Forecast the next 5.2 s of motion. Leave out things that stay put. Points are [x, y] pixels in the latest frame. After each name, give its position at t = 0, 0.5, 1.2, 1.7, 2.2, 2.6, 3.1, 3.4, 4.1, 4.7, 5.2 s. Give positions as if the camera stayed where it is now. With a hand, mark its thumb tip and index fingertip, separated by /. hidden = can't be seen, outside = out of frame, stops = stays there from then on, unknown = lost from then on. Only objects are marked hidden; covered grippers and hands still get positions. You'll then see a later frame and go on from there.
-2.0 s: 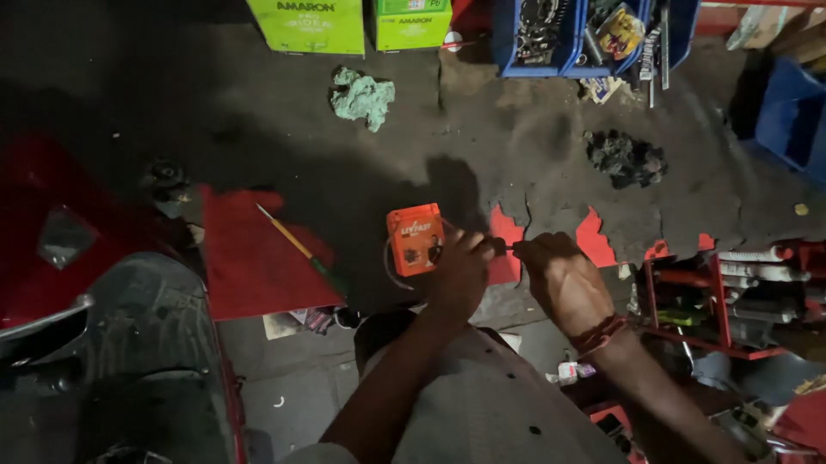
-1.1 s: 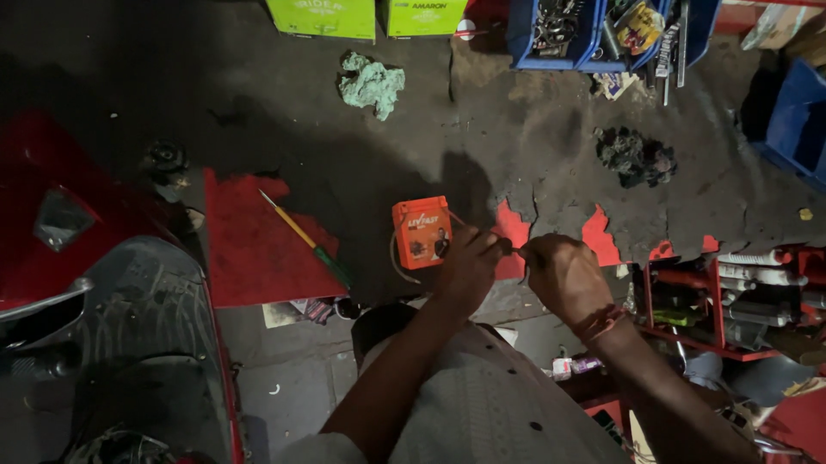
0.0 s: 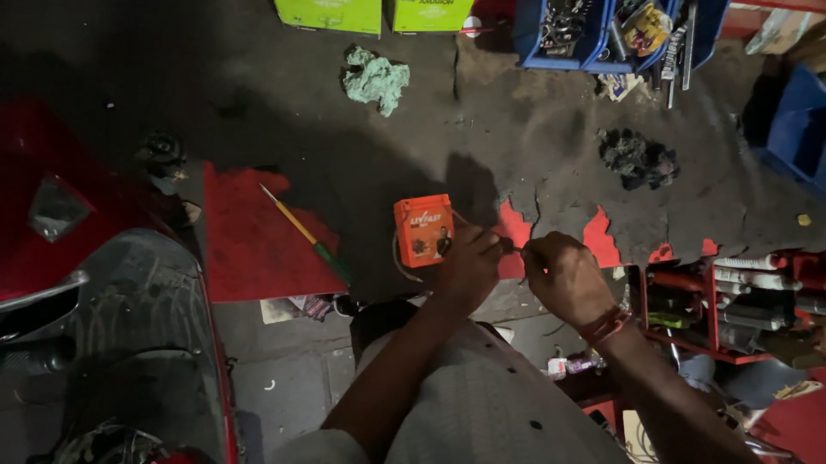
thin green wire: [519, 249] hidden hidden hidden hidden hidden hidden [474, 184] [476, 189] [476, 180] [481, 179]
left hand: [496, 265]/[504, 251] [480, 251]/[495, 234] [460, 213]/[459, 195] [404, 324]/[398, 320] [422, 399]/[419, 401] [404, 399]/[399, 401] [414, 398]/[409, 399] [405, 401]/[400, 400] [399, 397]/[395, 397] [401, 402]/[399, 400] [396, 394]/[392, 393]
right hand: [529, 255]/[530, 250] [540, 231]/[524, 231] [504, 246]/[483, 246] [440, 161]/[436, 155] [423, 166]/[419, 160] [423, 164]/[419, 156] [430, 165]/[423, 154] [431, 165]/[425, 156] [434, 170]/[427, 165] [434, 157]/[432, 148] [443, 149]/[439, 143]

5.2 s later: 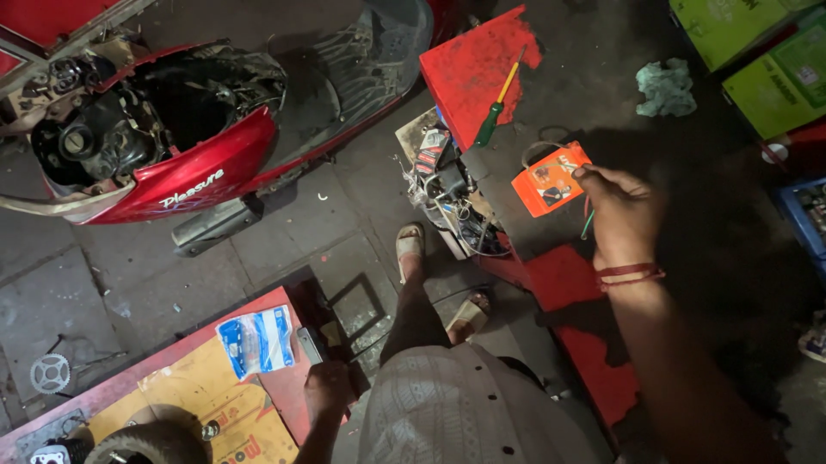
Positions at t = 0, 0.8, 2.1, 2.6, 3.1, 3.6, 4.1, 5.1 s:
thin green wire: [587, 224] [577, 227] [575, 229] hidden hidden [598, 263] [602, 262] [614, 261]
right hand: [583, 174]/[584, 167] [566, 181]/[569, 174] [565, 186]/[568, 176] [544, 202]/[543, 194] [516, 227]/[518, 216] [588, 262]/[595, 251] [648, 307]/[648, 305] [687, 323]/[675, 307]

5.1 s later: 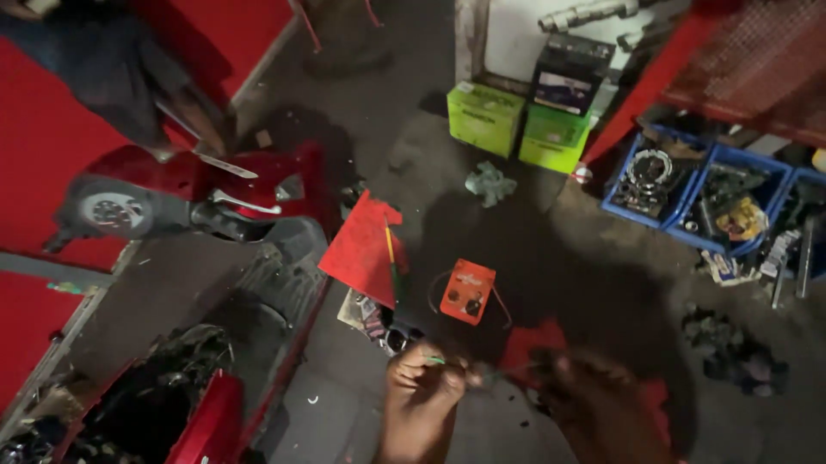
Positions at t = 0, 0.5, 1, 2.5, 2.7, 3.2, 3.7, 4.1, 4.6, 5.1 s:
thin green wire: [488, 372] [486, 397] [490, 402] [498, 399] [498, 400] [496, 391] [494, 391] [495, 392] [495, 394] [499, 386]
left hand: [457, 378]/[460, 373] [444, 382]/[451, 385] [460, 385]/[469, 383] [466, 379]/[476, 378] [465, 379]/[474, 378] [463, 375]/[474, 378] [463, 371]/[473, 373] [463, 373]/[471, 377] [464, 377]/[472, 378] [476, 378]/[484, 362]
right hand: [575, 368]/[563, 359] [538, 389]/[520, 384] [516, 406]/[508, 421] [538, 395]/[521, 395] [539, 399]/[525, 398] [542, 391]/[527, 389] stops

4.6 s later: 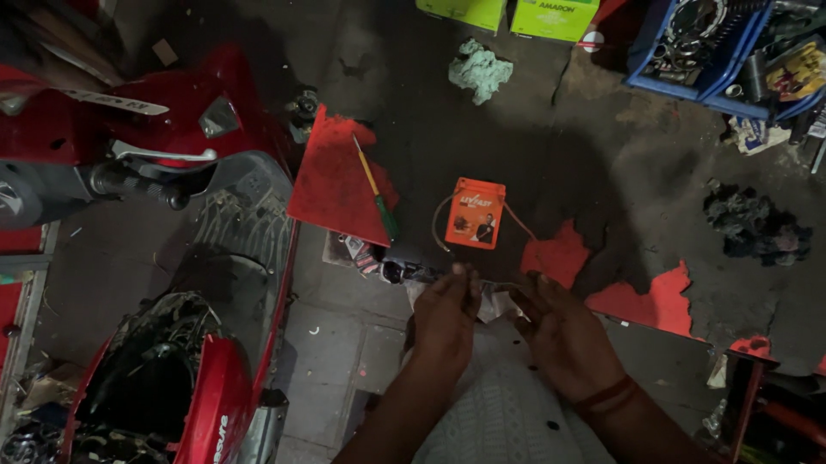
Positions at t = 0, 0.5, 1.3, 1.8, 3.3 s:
thin green wire: [496, 285] [499, 277] [497, 283] [502, 283] [599, 212]
left hand: [460, 270]/[468, 270] [473, 271]/[481, 252] [462, 271]/[479, 271] [461, 271]/[479, 270] [510, 221]/[522, 217]
right hand: [547, 276]/[524, 281] [547, 280]/[530, 278] [543, 279]/[521, 280] [546, 280]/[525, 283] [590, 243]/[584, 241]

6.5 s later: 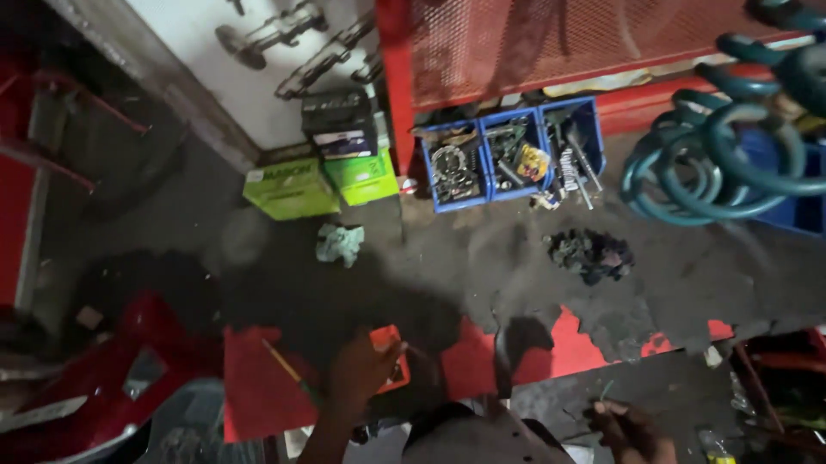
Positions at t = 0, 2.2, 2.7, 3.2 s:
small orange battery: [387, 358] [303, 144] [286, 135] [286, 135]
crumpled mint-green rag: [339, 244] [339, 244] [339, 244] [362, 231]
left hand: [406, 343]/[378, 342] [318, 148]/[272, 119] [314, 177]/[259, 152] [370, 244]/[359, 230]

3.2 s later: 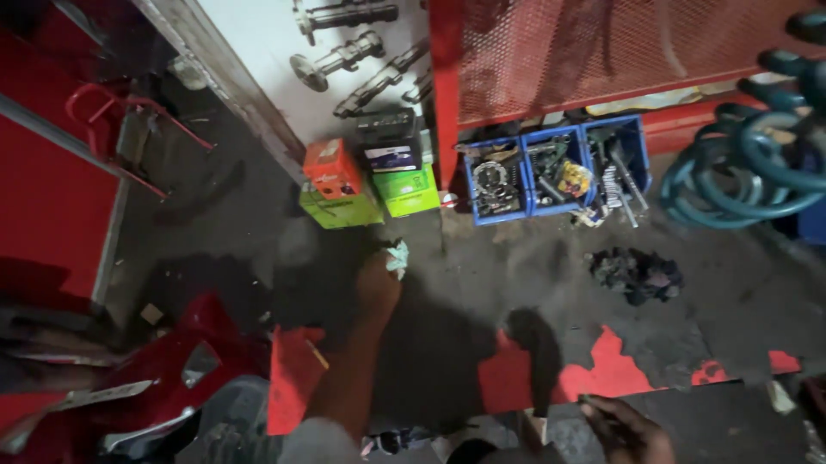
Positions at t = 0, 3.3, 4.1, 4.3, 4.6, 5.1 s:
crumpled mint-green rag: [395, 259] [446, 298] stops
red test probe: hidden [452, 294] outside outside outside outside
left hand: [403, 272]/[393, 258] [426, 460]/[420, 448] outside outside outside/[575, 459] outside
right hand: [588, 413]/[589, 401] [455, 291]/[443, 277] [694, 420]/[641, 387] [717, 448]/[669, 408] outside/[698, 456] outside

